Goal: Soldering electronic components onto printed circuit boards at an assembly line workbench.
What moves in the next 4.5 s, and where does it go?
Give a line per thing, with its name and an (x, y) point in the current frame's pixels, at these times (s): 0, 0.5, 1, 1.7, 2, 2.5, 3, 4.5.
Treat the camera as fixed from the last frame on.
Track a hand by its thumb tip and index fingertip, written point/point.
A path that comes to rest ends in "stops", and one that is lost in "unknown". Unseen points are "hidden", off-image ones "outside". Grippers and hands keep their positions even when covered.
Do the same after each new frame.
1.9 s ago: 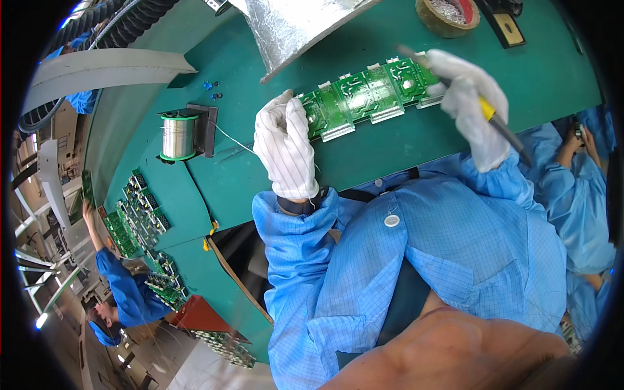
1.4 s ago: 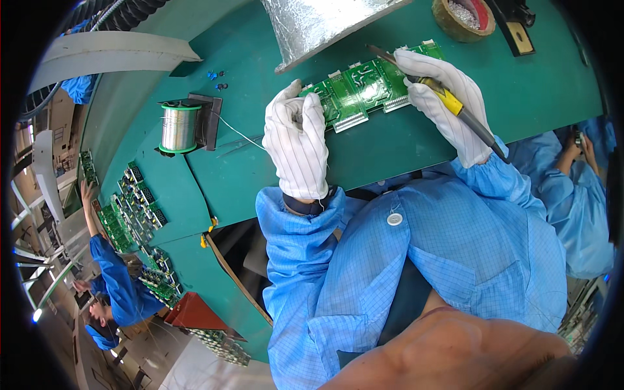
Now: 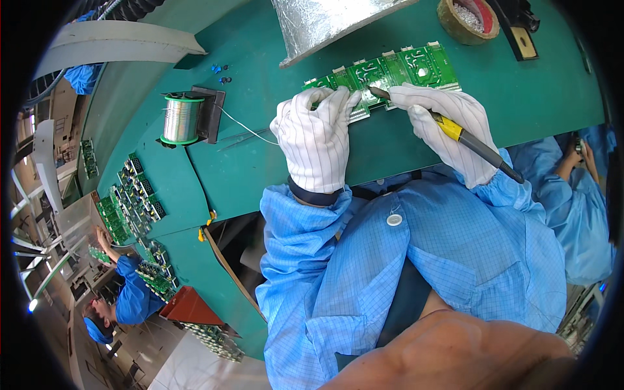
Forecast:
yellow and gray soldering iron: (445, 125) (449, 121) (453, 119) (497, 110) (520, 90) (480, 120) (444, 129) (445, 127)
left hand: (350, 101)/(342, 91) (343, 99)/(335, 100) (342, 99)/(334, 97) (334, 93)/(327, 97) (333, 93)/(324, 99) (331, 94)/(324, 97) (345, 98)/(339, 98) (342, 97)/(339, 98)
right hand: (413, 109)/(402, 98) (417, 105)/(401, 94) (422, 104)/(406, 91) (481, 85)/(465, 65) (512, 69)/(497, 42) (456, 103)/(441, 80) (415, 110)/(398, 101) (406, 113)/(403, 101)

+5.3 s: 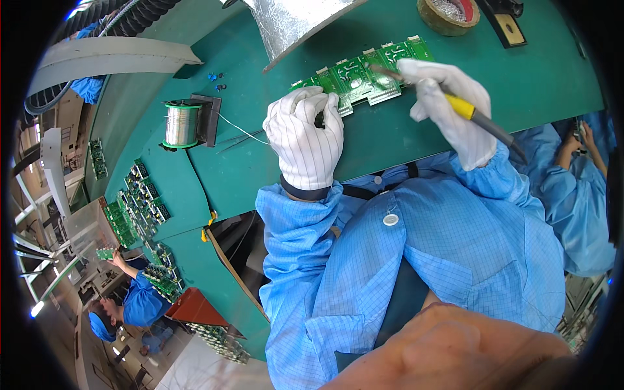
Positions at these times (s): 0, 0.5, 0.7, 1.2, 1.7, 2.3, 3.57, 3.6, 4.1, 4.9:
green circuit board panel: (365, 77) (366, 76) (364, 76) (365, 75) (364, 75) (364, 77) (364, 76) (364, 76) (363, 76) (360, 90)
yellow and gray soldering iron: (455, 104) (491, 68) (446, 112) (428, 118) (431, 114) (428, 117) (428, 119) (428, 119) (448, 111) (445, 102)
left hand: (328, 97)/(325, 100) (329, 97)/(323, 100) (326, 97)/(321, 100) (329, 95)/(324, 99) (327, 96)/(324, 99) (327, 96)/(323, 99) (329, 97)/(324, 99) (329, 97)/(324, 99) (328, 97)/(322, 99) (303, 96)/(297, 99)
right hand: (423, 80)/(405, 65) (463, 46)/(452, 20) (415, 97)/(398, 77) (390, 105)/(379, 95) (392, 100)/(376, 87) (387, 107)/(377, 93) (389, 109)/(381, 97) (389, 109)/(381, 97) (414, 92)/(400, 77) (416, 89)/(411, 67)

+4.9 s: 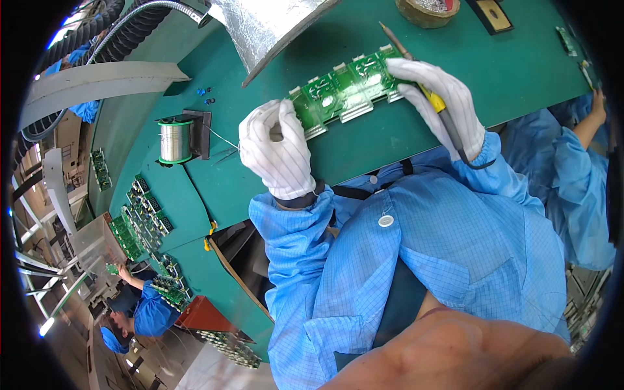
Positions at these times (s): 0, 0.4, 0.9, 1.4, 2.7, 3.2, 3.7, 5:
green circuit board panel: (345, 93) (336, 100) (337, 99) (329, 103) stops
yellow and gray soldering iron: (433, 97) (434, 102) (448, 117) (404, 105) (401, 105) stops
right hand: (403, 86)/(395, 64) (403, 94)/(394, 71) (404, 107)/(389, 78) (372, 114)/(365, 114) (365, 114)/(358, 108) (369, 106)/(358, 104) (364, 112)/(355, 103) (368, 99)/(351, 89)

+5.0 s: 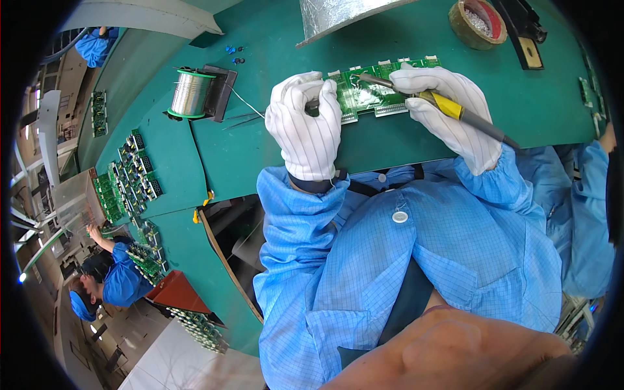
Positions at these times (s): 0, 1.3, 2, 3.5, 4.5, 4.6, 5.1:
green circuit board panel: (371, 91) (372, 90) (372, 91) (384, 75) stops
yellow and gray soldering iron: (443, 103) (449, 121) (451, 133) (447, 138) (445, 137) (444, 139) (451, 137)
silver solder wire: (249, 105) (251, 109) (251, 110) (262, 116) stops
left hand: (328, 85)/(324, 90) (334, 103)/(332, 106) (337, 102)/(331, 106) (360, 105)/(356, 96) (361, 105)/(359, 95) (362, 106)/(358, 95) (360, 106)/(355, 99)
right hand: (415, 95)/(401, 81) (421, 101)/(399, 91) (419, 120)/(406, 106) (412, 118)/(406, 107) (409, 119)/(404, 107) (407, 120)/(403, 108) (415, 118)/(412, 105)

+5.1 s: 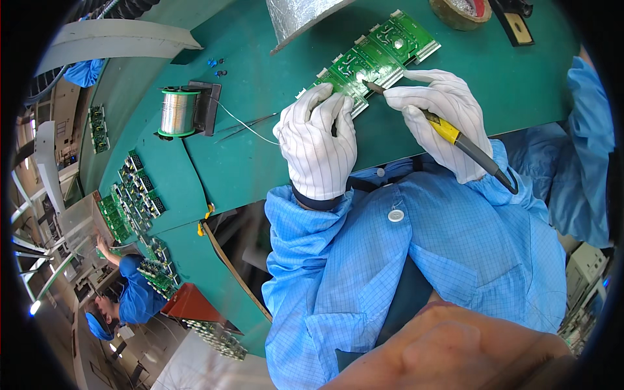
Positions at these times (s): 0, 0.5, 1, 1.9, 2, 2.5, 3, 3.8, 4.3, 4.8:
green circuit board panel: (367, 68) (367, 68) (367, 68) (366, 67) (367, 67) (367, 66) (366, 64) (371, 64) (364, 80) (352, 95)
yellow and gray soldering iron: (442, 127) (442, 128) (436, 130) (440, 126) (440, 127) (435, 129) (447, 120) (517, 60) (461, 96) (484, 101)
left hand: (346, 105)/(339, 99) (344, 104)/(339, 98) (347, 103)/(342, 93) (343, 104)/(336, 98) (345, 103)/(339, 96) (351, 104)/(345, 92) (346, 105)/(342, 96) (343, 99)/(337, 94) (323, 109)/(316, 104) (316, 122)/(310, 119)
right hand: (403, 111)/(397, 99) (401, 111)/(395, 100) (397, 114)/(390, 102) (404, 110)/(396, 99) (402, 111)/(394, 101) (397, 113)/(390, 101) (410, 103)/(402, 92) (492, 28)/(485, 12) (426, 85)/(418, 60) (474, 88)/(448, 51)

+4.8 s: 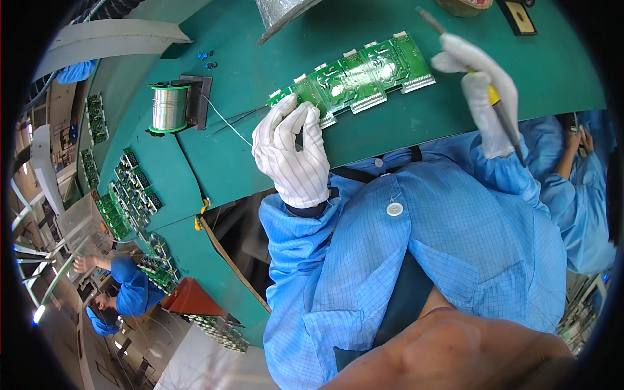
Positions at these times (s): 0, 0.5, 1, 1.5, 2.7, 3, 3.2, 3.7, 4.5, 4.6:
green circuit board panel: (349, 83) (350, 85) (343, 91) (329, 101) (331, 106) (331, 105) (331, 105) (330, 104) (336, 92) (338, 86)
yellow and gray soldering iron: (488, 92) (503, 49) (459, 105) (510, 93) (485, 50) (481, 43) (480, 45) (511, 54) (452, 91) (454, 86)
silver solder wire: (228, 124) (225, 121) (223, 108) (257, 110) (258, 114) (258, 115) (258, 114) (258, 112) (237, 131) (237, 131)
left hand: (312, 111)/(305, 108) (293, 119)/(287, 113) (291, 115)/(281, 112) (373, 76)/(364, 72) (375, 78)/(370, 76) (376, 78)/(371, 76) unknown
right hand: (478, 78)/(450, 39) (483, 25)/(474, 4) (432, 97)/(414, 68) (501, 71)/(468, 46) (453, 46)/(433, 50) (449, 42)/(432, 48) (448, 43)/(432, 51) (489, 38)/(478, 8) (425, 83)/(410, 70) (428, 77)/(412, 66)

